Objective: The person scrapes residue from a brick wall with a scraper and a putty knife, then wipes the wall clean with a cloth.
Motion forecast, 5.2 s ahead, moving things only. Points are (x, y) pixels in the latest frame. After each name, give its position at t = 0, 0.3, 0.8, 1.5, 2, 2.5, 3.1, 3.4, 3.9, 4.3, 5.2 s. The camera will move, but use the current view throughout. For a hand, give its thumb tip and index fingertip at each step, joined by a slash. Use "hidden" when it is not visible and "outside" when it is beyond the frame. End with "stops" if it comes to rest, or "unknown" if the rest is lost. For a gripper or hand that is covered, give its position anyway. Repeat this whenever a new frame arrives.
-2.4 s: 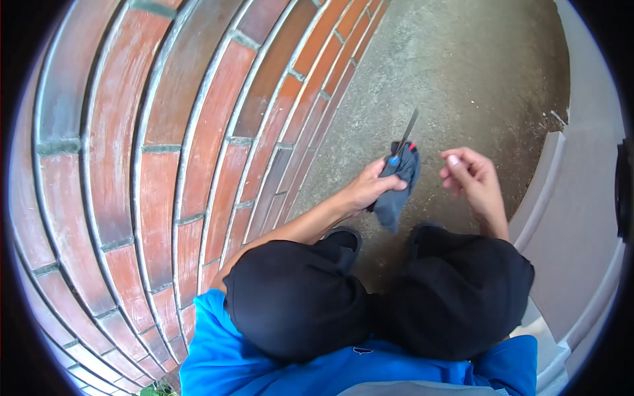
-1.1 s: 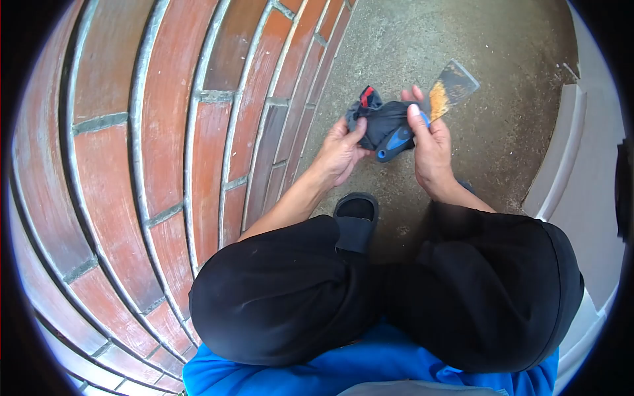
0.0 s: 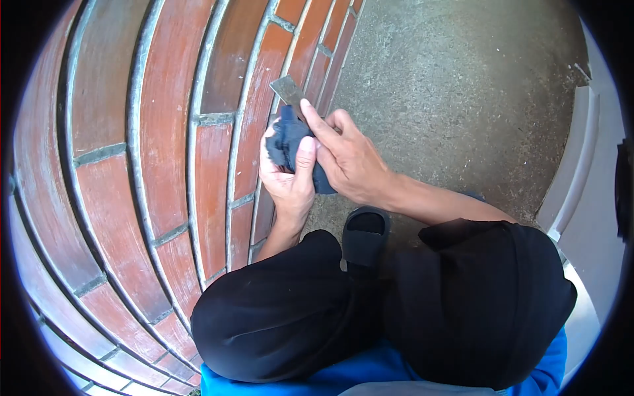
blue-handled metal scraper: (300, 104) (291, 89) (295, 86) (292, 87) (325, 76) (327, 72) (323, 83) (287, 104) (273, 104) (273, 92) (267, 168)
dark gray cloth: (291, 144) (279, 127) (279, 120) (277, 118) (312, 117) (326, 143) (319, 131) (291, 128) (274, 128) (271, 121) (294, 157)
left hand: (303, 138)/(290, 123) (295, 119)/(293, 113) (295, 111)/(298, 98) (294, 108)/(299, 96) (315, 112)/(316, 99) (307, 129)/(300, 104) (291, 119)/(301, 102) (282, 130)/(285, 106) (282, 140)/(274, 113) (292, 141)/(270, 123) (269, 174)/(283, 155)
right hand: (315, 147)/(304, 105) (303, 138)/(295, 95) (308, 132)/(300, 93) (308, 134)/(300, 96) (330, 115)/(328, 82) (336, 105)/(335, 75) (338, 121)/(331, 75) (310, 145)/(296, 101) (287, 149)/(280, 105) (285, 144)/(281, 101) (301, 197)/(277, 169)

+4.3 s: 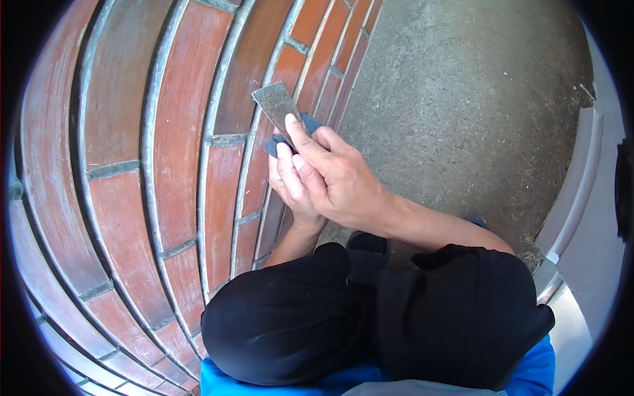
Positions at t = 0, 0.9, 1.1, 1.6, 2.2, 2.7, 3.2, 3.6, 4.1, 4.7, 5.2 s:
blue-handled metal scraper: (285, 117) (275, 188) (275, 187) (276, 189) (280, 190) (337, 192) (337, 177) (341, 176) (371, 170) (396, 162) (395, 167)
dark gray cloth: (281, 143) (302, 178) (303, 178) (303, 178) (300, 177) (307, 183) (306, 173) (293, 177) (305, 173) (292, 202) (275, 233)
left hand: (301, 163)/(280, 144) (277, 193)/(291, 175) (278, 191)/(293, 177) (277, 193)/(291, 177) (274, 199)/(287, 181) (304, 209)/(290, 178) (299, 197)/(295, 167) (265, 179)/(287, 157) (265, 174)/(283, 148) (254, 200)/(265, 175) (246, 226)/(252, 200)
right hand: (295, 169)/(293, 126) (307, 217)/(285, 190) (307, 216)/(285, 189) (307, 214)/(283, 188) (307, 213)/(288, 178) (312, 208)/(319, 176) (315, 195)/(318, 165) (320, 192)/(312, 158) (348, 183)/(348, 154) (374, 172)/(376, 144) (375, 175)/(376, 149)

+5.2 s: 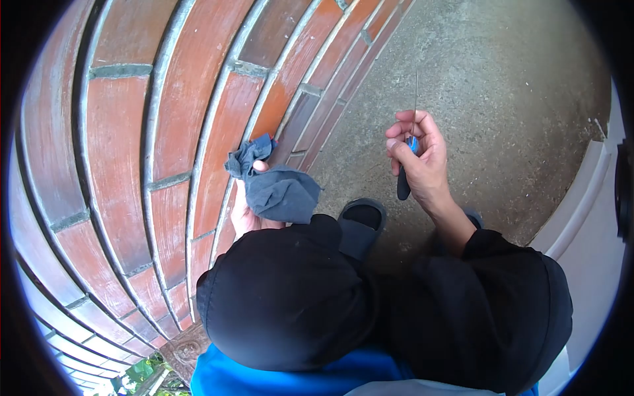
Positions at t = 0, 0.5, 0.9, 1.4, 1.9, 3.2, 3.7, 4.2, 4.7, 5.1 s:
blue-handled metal scraper: (412, 138) (417, 140) (411, 139) (417, 139) (410, 144) (412, 148) (408, 155) (420, 150) (415, 150) (429, 155)
dark gray cloth: (274, 185) (353, 48) (336, 72) (328, 94) (259, 152) (243, 145) (200, 189) outside (209, 178) outside
left hand: (245, 172)/(256, 147) (297, 46)/(330, 29) (289, 63)/(318, 42) (287, 79)/(310, 56) (212, 150)/(230, 120) (182, 155)/(212, 118) (151, 193)/(166, 153) outside (158, 172)/(185, 137) outside
right hand: (391, 140)/(396, 116) (395, 140)/(401, 116) (393, 141)/(396, 120) (396, 141)/(399, 120) (390, 149)/(392, 126) (391, 150)/(393, 126) (389, 154)/(389, 129) (401, 149)/(402, 123) (394, 150)/(395, 125) (408, 149)/(410, 122)

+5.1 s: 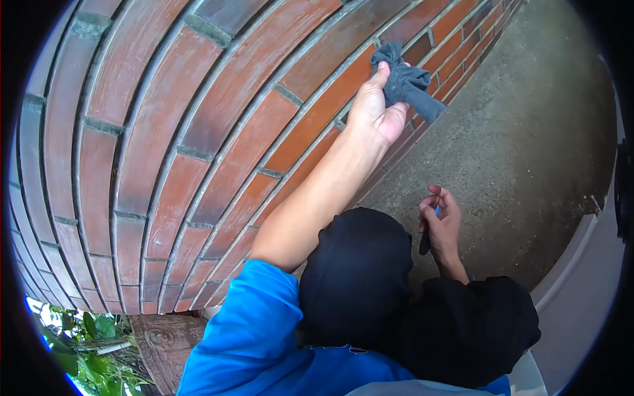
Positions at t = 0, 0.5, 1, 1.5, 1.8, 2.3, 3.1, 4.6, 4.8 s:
blue-handled metal scraper: (437, 211) (428, 207) (438, 206) (430, 210) (433, 211) (428, 212) (428, 211) (463, 213) (475, 212)
dark gray cloth: (405, 82) (244, 187) (264, 160) (191, 134) (264, 85) (219, 75) (194, 39) outside (402, 9)
left hand: (372, 62)/(388, 62) (206, 179)/(228, 151) (210, 153)/(232, 128) (208, 140)/(186, 122) (293, 101)/(293, 69) (245, 74)/(260, 29) (210, 52)/(210, 7) (380, 8)/outside (427, 29)/(429, 16)
right hand: (423, 205)/(428, 188) (416, 204)/(420, 188) (424, 204)/(430, 188) (417, 207)/(421, 191) (419, 206)/(424, 190) (416, 205)/(421, 188) (418, 204)/(422, 188) (458, 211)/(473, 186) (472, 208)/(488, 182)

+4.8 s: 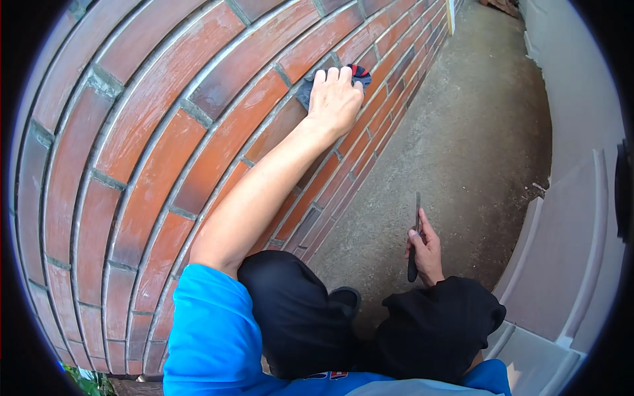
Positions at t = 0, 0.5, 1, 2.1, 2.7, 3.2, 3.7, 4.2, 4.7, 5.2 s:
blue-handled metal scraper: (416, 233) (382, 104) (384, 36) (342, 80) (313, 85) (374, 24) (376, 19) (381, 11) (276, 88) (377, 69)
dark gray cloth: (334, 84) (380, 150) (362, 102) (327, 87) (295, 94) (357, 35) (362, 27) (367, 23) (278, 59) (350, 78)
left hand: (353, 97)/(354, 86) (395, 123)/(388, 124) (337, 86)/(353, 78) (347, 129)/(370, 137) (377, 137)/(388, 147) (380, 129)/(401, 143) (385, 126)/(402, 142) (386, 128)/(401, 142) (394, 132)/(406, 144) (358, 129)/(380, 142)
right hand: (412, 230)/(422, 207) (379, 108)/(377, 74) (350, 33)/(377, 27) (327, 83)/(346, 71) (305, 92)/(312, 70) (356, 19)/(374, 16) (360, 23)/(379, 22) (369, 5)/(382, 6) (274, 91)/(280, 73) (349, 64)/(364, 64)

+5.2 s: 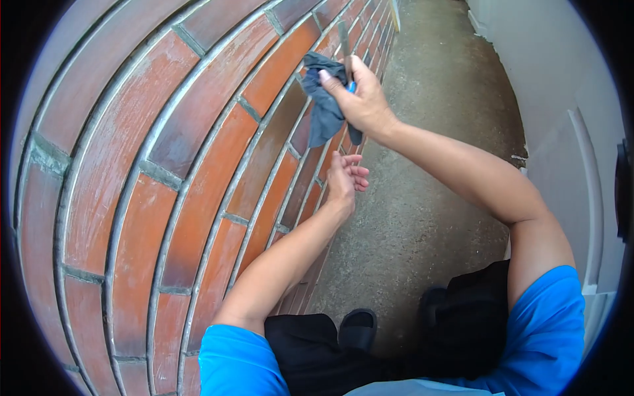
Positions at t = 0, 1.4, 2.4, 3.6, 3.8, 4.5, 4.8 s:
blue-handled metal scraper: (351, 83) (346, 143) (340, 140) (339, 138) (339, 137) (344, 91) (324, 95)
dark gray cloth: (323, 99) (343, 167) (344, 166) (346, 167) (345, 166) (323, 109) (305, 107)
left hand: (335, 150)/(359, 159) (313, 106)/(342, 110) (308, 104)/(342, 108) (310, 103)/(343, 107) (305, 105)/(337, 106) (292, 105)/(335, 92) (299, 119)/(329, 106)
right hand: (320, 83)/(334, 81) (331, 130)/(326, 99) (326, 128)/(325, 100) (324, 126)/(323, 97) (323, 127)/(323, 99) (325, 92)/(338, 60) (309, 99)/(319, 71)

